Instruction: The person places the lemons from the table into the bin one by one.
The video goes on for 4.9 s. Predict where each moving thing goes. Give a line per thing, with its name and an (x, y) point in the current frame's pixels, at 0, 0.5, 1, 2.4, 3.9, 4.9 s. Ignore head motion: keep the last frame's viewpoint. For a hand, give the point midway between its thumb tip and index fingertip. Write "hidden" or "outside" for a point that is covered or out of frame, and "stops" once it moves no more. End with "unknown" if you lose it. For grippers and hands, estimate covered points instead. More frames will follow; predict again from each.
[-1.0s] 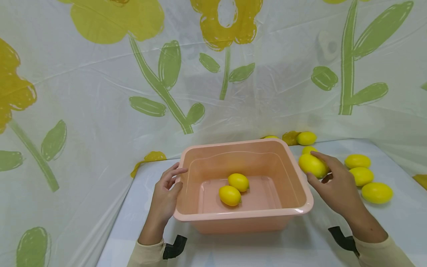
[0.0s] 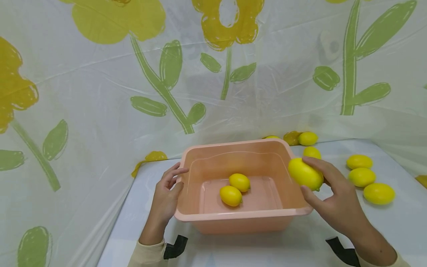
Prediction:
yellow lemon: (306, 174) (297, 181) (287, 187) (269, 189) (258, 200) (261, 203)
right hand: (302, 174) (295, 183) (284, 190) (263, 192) (249, 207) (256, 210)

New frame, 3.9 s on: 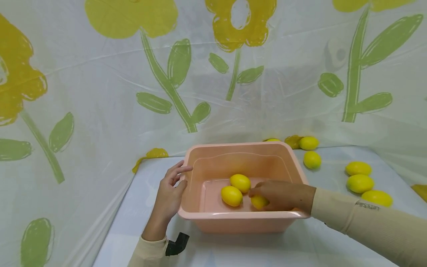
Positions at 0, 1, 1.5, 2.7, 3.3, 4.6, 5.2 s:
right hand: (251, 207) (258, 211) (254, 201) (287, 164) (334, 168) (374, 199) (375, 204)

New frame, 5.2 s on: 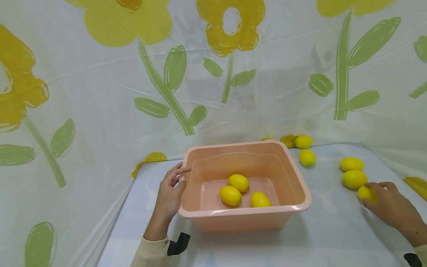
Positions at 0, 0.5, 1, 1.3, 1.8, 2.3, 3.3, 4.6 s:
yellow lemon: (369, 194) (370, 194) (372, 197) (370, 198) (364, 195) (351, 187) (324, 175) (286, 175)
right hand: (368, 198) (368, 198) (369, 199) (367, 198) (359, 194) (343, 186) (316, 179) (280, 181)

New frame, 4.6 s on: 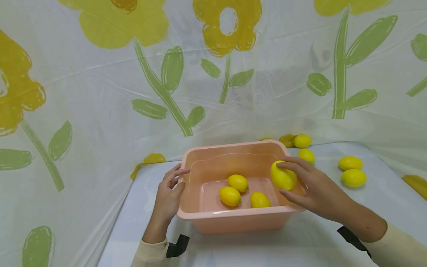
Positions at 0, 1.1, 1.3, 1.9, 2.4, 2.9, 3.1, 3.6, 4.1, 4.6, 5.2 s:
yellow lemon: (284, 176) (252, 183) (251, 186) (255, 195) (257, 198) (260, 199) (262, 200) (263, 200) (265, 200) (270, 199) (270, 199)
right hand: (279, 181) (245, 187) (244, 190) (246, 199) (249, 203) (251, 206) (254, 208) (258, 210) (255, 208) (251, 188) (255, 172)

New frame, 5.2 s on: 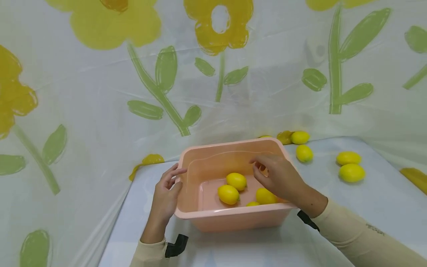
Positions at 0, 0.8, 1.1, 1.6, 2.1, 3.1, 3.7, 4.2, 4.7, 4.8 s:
yellow lemon: (352, 173) (352, 173) (352, 173) (352, 173) (351, 173) (350, 174) (349, 175) (348, 180) (344, 180) (343, 180)
left hand: (181, 177) (186, 175) (190, 173) stops
right hand: (250, 169) (250, 169) (251, 168) (287, 160) (321, 163) (348, 177) (347, 178) (345, 182) (340, 182) (338, 181)

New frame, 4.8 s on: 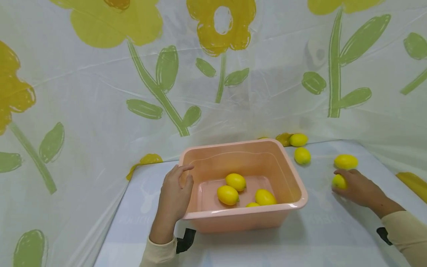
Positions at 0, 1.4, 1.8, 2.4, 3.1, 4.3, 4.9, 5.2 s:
yellow lemon: (341, 182) (316, 166) (309, 166) (288, 171) (271, 175) (257, 188) (259, 194) (260, 194)
right hand: (336, 183) (305, 166) (298, 166) (278, 174) (262, 180) (250, 195) (252, 201) (253, 201)

